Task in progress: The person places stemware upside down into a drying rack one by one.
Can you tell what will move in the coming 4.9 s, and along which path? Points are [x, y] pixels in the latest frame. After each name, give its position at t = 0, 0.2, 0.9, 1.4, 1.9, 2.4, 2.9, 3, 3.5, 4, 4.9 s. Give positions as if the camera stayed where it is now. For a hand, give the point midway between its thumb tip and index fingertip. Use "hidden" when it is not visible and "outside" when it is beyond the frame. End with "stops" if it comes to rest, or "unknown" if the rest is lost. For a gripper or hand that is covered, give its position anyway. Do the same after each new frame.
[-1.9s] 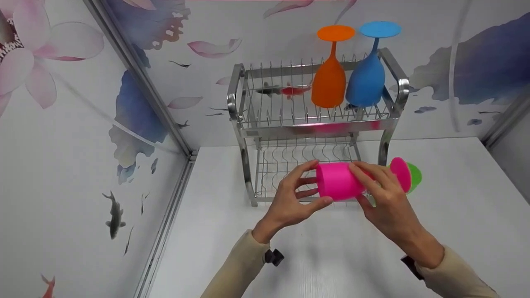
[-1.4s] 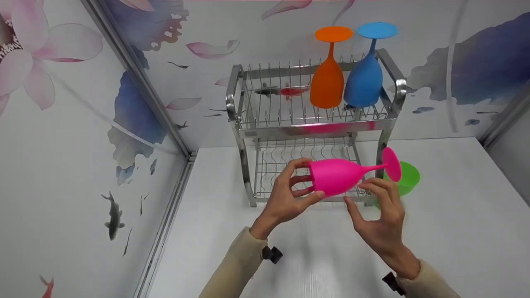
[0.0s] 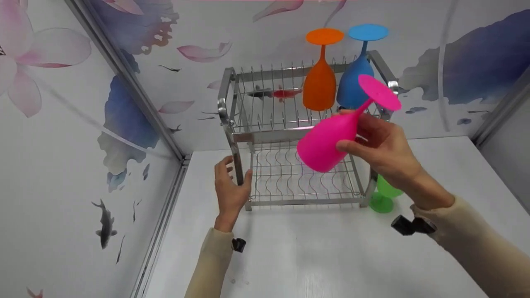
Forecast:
pink plastic wine glass: [334, 136] [325, 103] [284, 63] [281, 77] [281, 82] stops
left hand: [248, 164] [247, 169] [249, 174] stops
right hand: [343, 129] [329, 97] [282, 56] [281, 73] [281, 78] [282, 77] [285, 73] [286, 73] [328, 84] [402, 140] [405, 183]

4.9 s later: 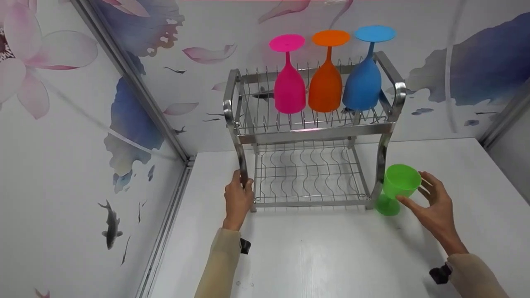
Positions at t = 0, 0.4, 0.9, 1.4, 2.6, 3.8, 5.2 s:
green plastic wine glass: [397, 187] [398, 187] [399, 187] [403, 184] [376, 189] [341, 192] [344, 182]
left hand: [255, 177] [255, 177] [254, 177] [251, 179] [286, 188] [324, 191] [302, 180]
right hand: [412, 185] [401, 189] [399, 190] [405, 189] [383, 191] [351, 197] [353, 181]

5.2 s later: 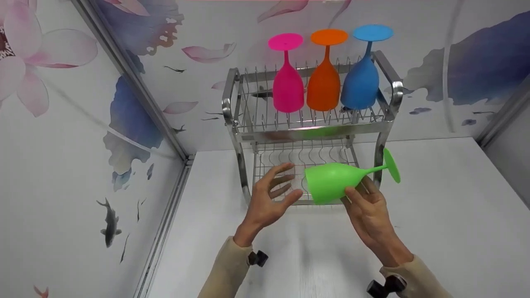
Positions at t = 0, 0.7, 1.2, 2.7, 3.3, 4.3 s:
green plastic wine glass: [341, 180] [334, 152] [316, 130] [252, 84] stops
left hand: [300, 178] [247, 173] [251, 177] stops
right hand: [350, 179] [344, 148] [319, 123] [254, 78] [253, 81] [260, 80]

